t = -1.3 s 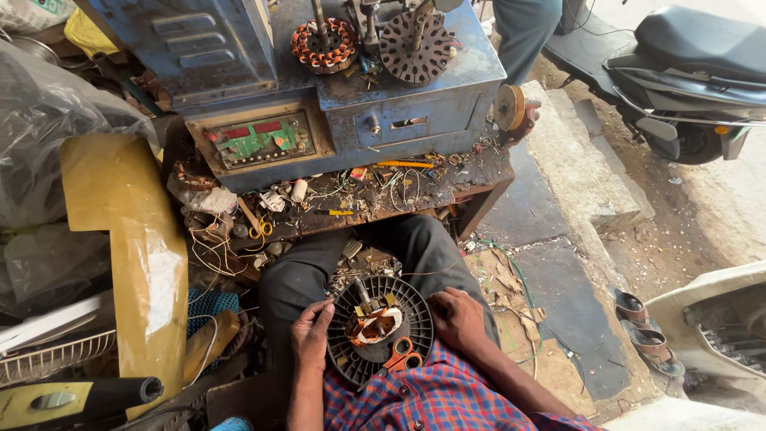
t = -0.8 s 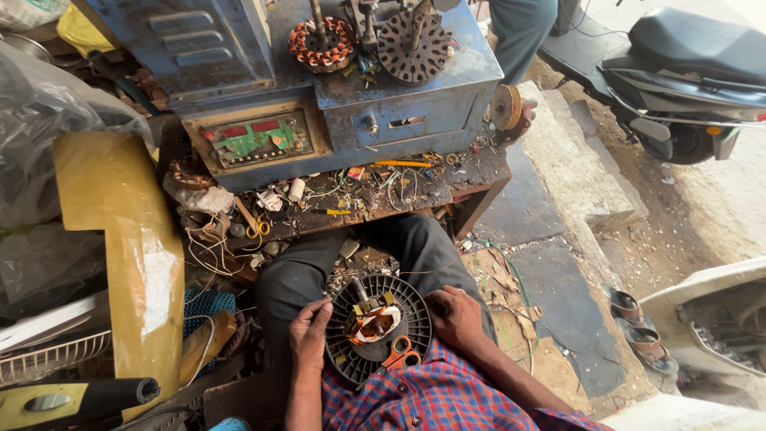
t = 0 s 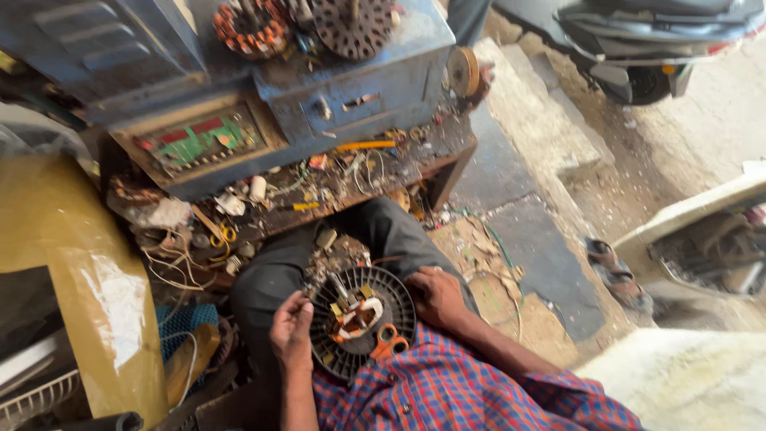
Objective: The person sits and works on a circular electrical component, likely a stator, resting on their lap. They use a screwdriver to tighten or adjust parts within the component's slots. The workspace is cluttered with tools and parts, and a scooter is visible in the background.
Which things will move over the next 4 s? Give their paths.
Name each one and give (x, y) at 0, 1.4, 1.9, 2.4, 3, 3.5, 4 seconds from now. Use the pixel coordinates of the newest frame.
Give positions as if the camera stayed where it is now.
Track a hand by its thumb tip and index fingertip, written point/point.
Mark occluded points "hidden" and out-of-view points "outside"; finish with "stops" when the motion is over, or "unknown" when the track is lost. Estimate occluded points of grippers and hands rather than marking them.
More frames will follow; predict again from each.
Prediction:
small motor stator with copper windings and shaft: (356, 318) (356, 318) (361, 317) (360, 319) (338, 350) (368, 318) (367, 321)
left hand: (308, 303)/(297, 293) (385, 338)/(313, 280) (353, 311)/(344, 305) (361, 320)/(343, 311) (363, 319)/(242, 273) (378, 309)/(367, 296) (375, 314)/(371, 296)

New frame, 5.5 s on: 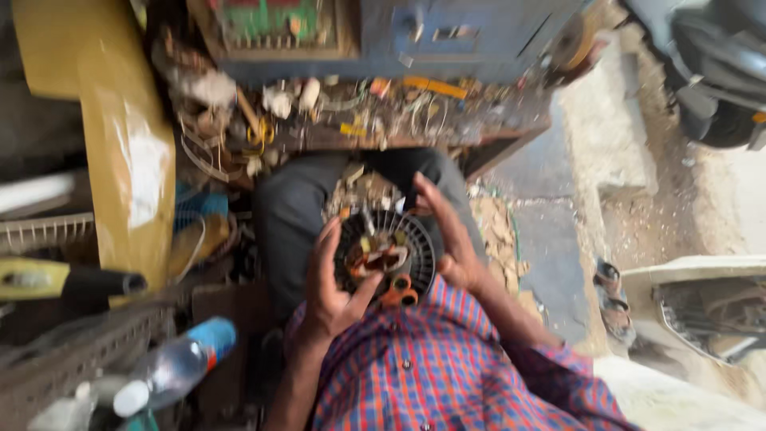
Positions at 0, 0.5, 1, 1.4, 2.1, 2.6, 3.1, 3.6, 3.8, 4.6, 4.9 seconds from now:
small motor stator with copper windings and shaft: (377, 259) (379, 259) (389, 263) (389, 263) (382, 258) (384, 258) (388, 243) (381, 254) stops
left hand: (375, 270)/(337, 226) (372, 260)/(352, 226) (384, 272)/(332, 208) (404, 287)/(354, 222) (379, 255)/(382, 242) (380, 255)/(383, 242) (382, 257)/(381, 242) (339, 238)/(328, 214) (358, 211)/(354, 210) (356, 247)/(352, 248) (375, 218)/(372, 217)
right hand: (442, 261)/(425, 185) (411, 253)/(408, 241) (422, 257)/(445, 187) (411, 294)/(432, 211) (393, 272)/(390, 243) (389, 283)/(385, 260) (399, 257)/(395, 226) (383, 238)/(372, 238) (387, 227)/(380, 224) (386, 209)/(387, 205) (403, 278)/(411, 274)

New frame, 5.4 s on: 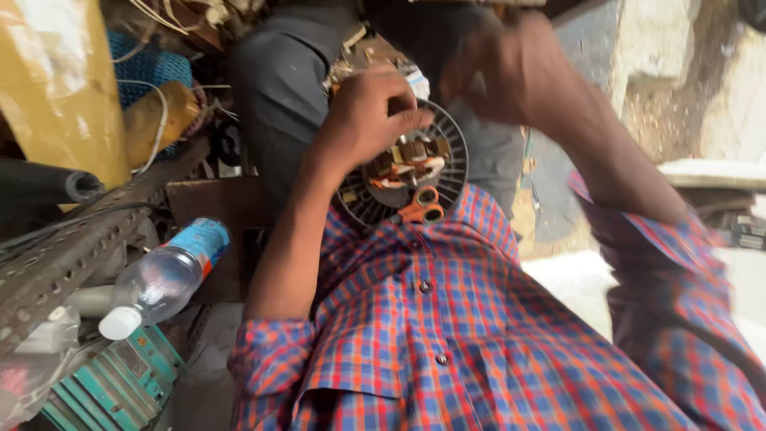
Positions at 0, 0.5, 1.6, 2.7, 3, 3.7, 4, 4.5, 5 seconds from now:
left hand: (439, 115)/(419, 113) (388, 131)/(379, 130) (416, 193)/(407, 195) (431, 99)/(416, 103) (386, 154)/(382, 158) (407, 174)/(400, 179) (438, 142)/(421, 109) (424, 150)/(423, 140) (411, 182)/(403, 180)
right hand: (442, 106)/(441, 101) (423, 91)/(428, 91) (440, 149)/(428, 152) (435, 220)/(443, 216) (430, 95)/(427, 92) (411, 103)/(406, 101) (459, 98)/(457, 90) (420, 119)/(418, 112) (410, 98)/(409, 90)

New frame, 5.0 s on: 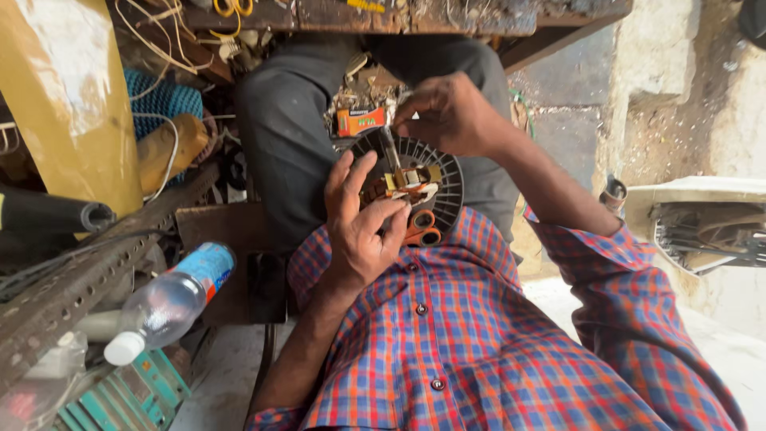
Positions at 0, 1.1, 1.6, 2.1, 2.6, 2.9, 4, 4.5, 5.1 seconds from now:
small motor stator with copper windings and shaft: (403, 186) (413, 190) (415, 195) (411, 191) (411, 189) (411, 193) (415, 192) stops
left hand: (406, 208)/(397, 207) (444, 190)/(440, 183) (412, 195)/(400, 185) (408, 190)/(399, 182) (404, 189)/(397, 179) (405, 191)/(400, 181) (409, 188)/(402, 177) (412, 197)/(407, 179) (416, 197)/(408, 179)
right hand: (404, 128)/(403, 122) (449, 131)/(462, 93) (676, 68)/(659, 67) outside/(676, 82) outside outside unknown

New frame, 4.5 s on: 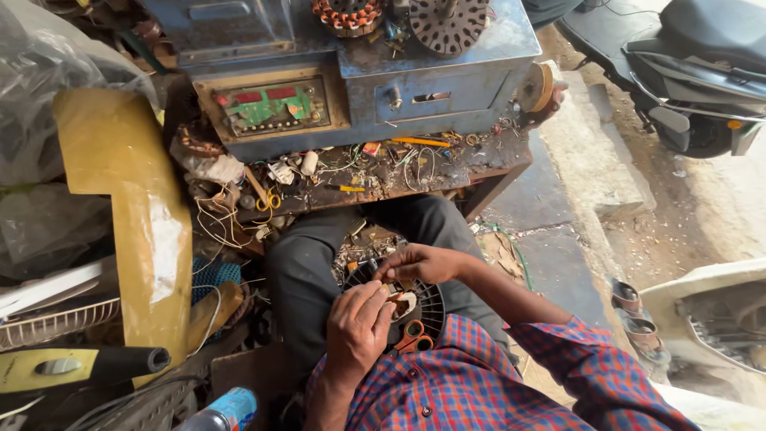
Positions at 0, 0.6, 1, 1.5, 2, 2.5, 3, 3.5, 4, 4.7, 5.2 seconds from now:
left hand: (389, 303)/(382, 289) (393, 304)/(383, 290) (396, 303)/(382, 289) (390, 288)/(359, 224) (414, 292)/(404, 261) (386, 257)/(388, 244) (392, 255)/(393, 242) (397, 261)/(397, 249) (372, 255)/(375, 254) (383, 301)/(378, 289) (382, 298)/(377, 291)
right hand: (393, 275)/(381, 280) (395, 263)/(401, 270) (390, 269)/(396, 272) (404, 277)/(389, 222) (420, 265)/(411, 219) (438, 253)/(430, 245) (423, 249)/(424, 242) (406, 258)/(408, 243) (392, 239)/(386, 241) (405, 295)/(404, 279) (400, 304)/(401, 278)

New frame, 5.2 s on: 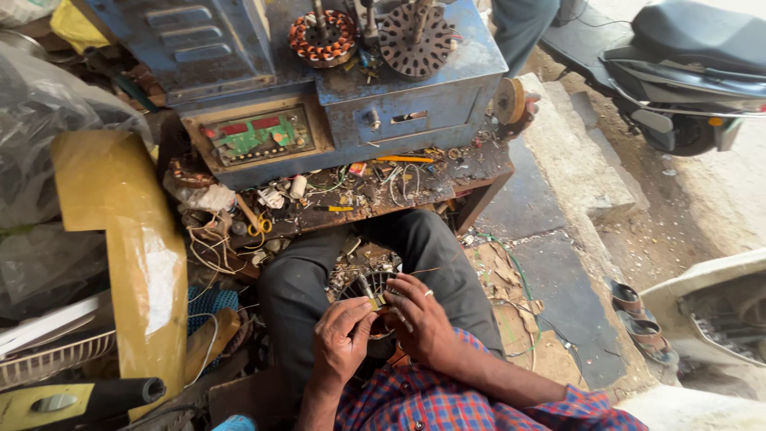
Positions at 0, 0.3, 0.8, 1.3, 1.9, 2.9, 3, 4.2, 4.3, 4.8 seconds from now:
left hand: (371, 314)/(366, 307) (380, 318)/(371, 302) (372, 311)/(367, 305) (375, 307)/(372, 303) (381, 325)/(373, 317) (353, 301)/(349, 302) (376, 275)/(360, 276) (369, 269)/(358, 272) (385, 293)/(379, 290) (355, 330)/(353, 323)
right hand: (390, 318)/(388, 293) (386, 319)/(386, 290) (404, 245)/(397, 211) (392, 295)/(368, 293) (402, 277)/(402, 271) (370, 269)/(369, 270) (385, 261)/(390, 257) (385, 258)/(387, 260) (406, 284)/(410, 282) (358, 308)/(360, 298)

